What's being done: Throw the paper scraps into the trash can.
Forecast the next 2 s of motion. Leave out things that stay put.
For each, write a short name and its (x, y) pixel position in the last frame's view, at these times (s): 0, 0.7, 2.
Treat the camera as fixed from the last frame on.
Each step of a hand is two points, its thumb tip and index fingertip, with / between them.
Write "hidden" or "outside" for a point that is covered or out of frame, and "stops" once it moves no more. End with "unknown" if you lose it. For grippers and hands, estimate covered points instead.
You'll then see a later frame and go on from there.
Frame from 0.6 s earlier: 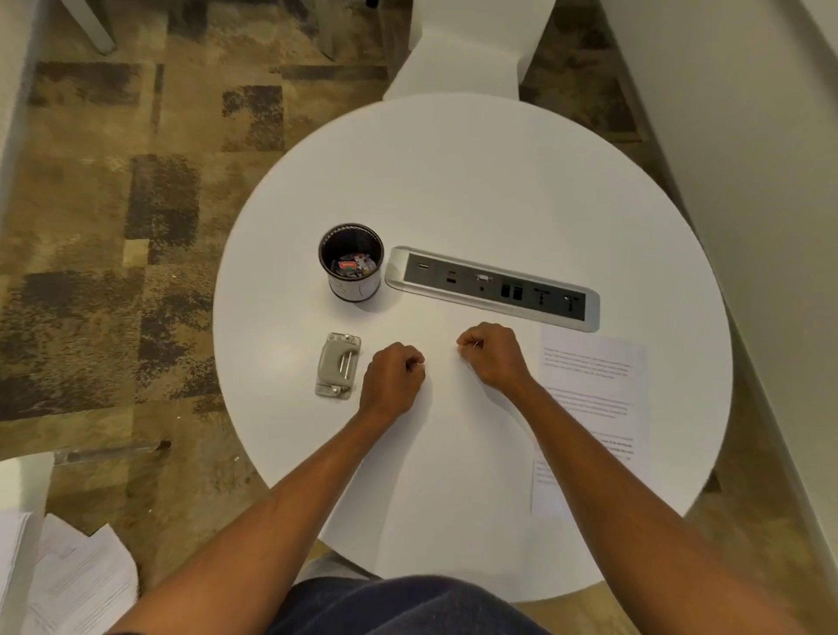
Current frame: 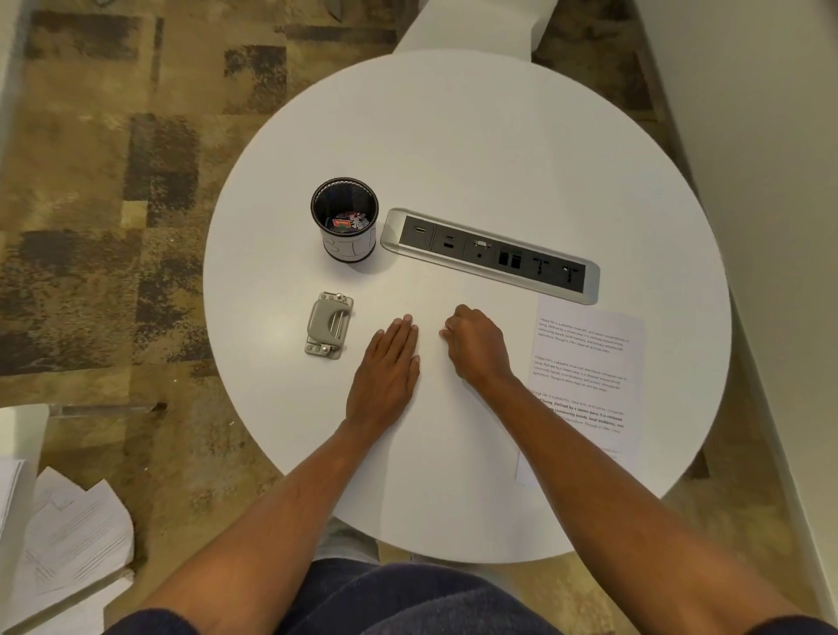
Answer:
right hand: (447, 327)/(449, 334) (439, 322)/(445, 327) (355, 204)/(357, 214)

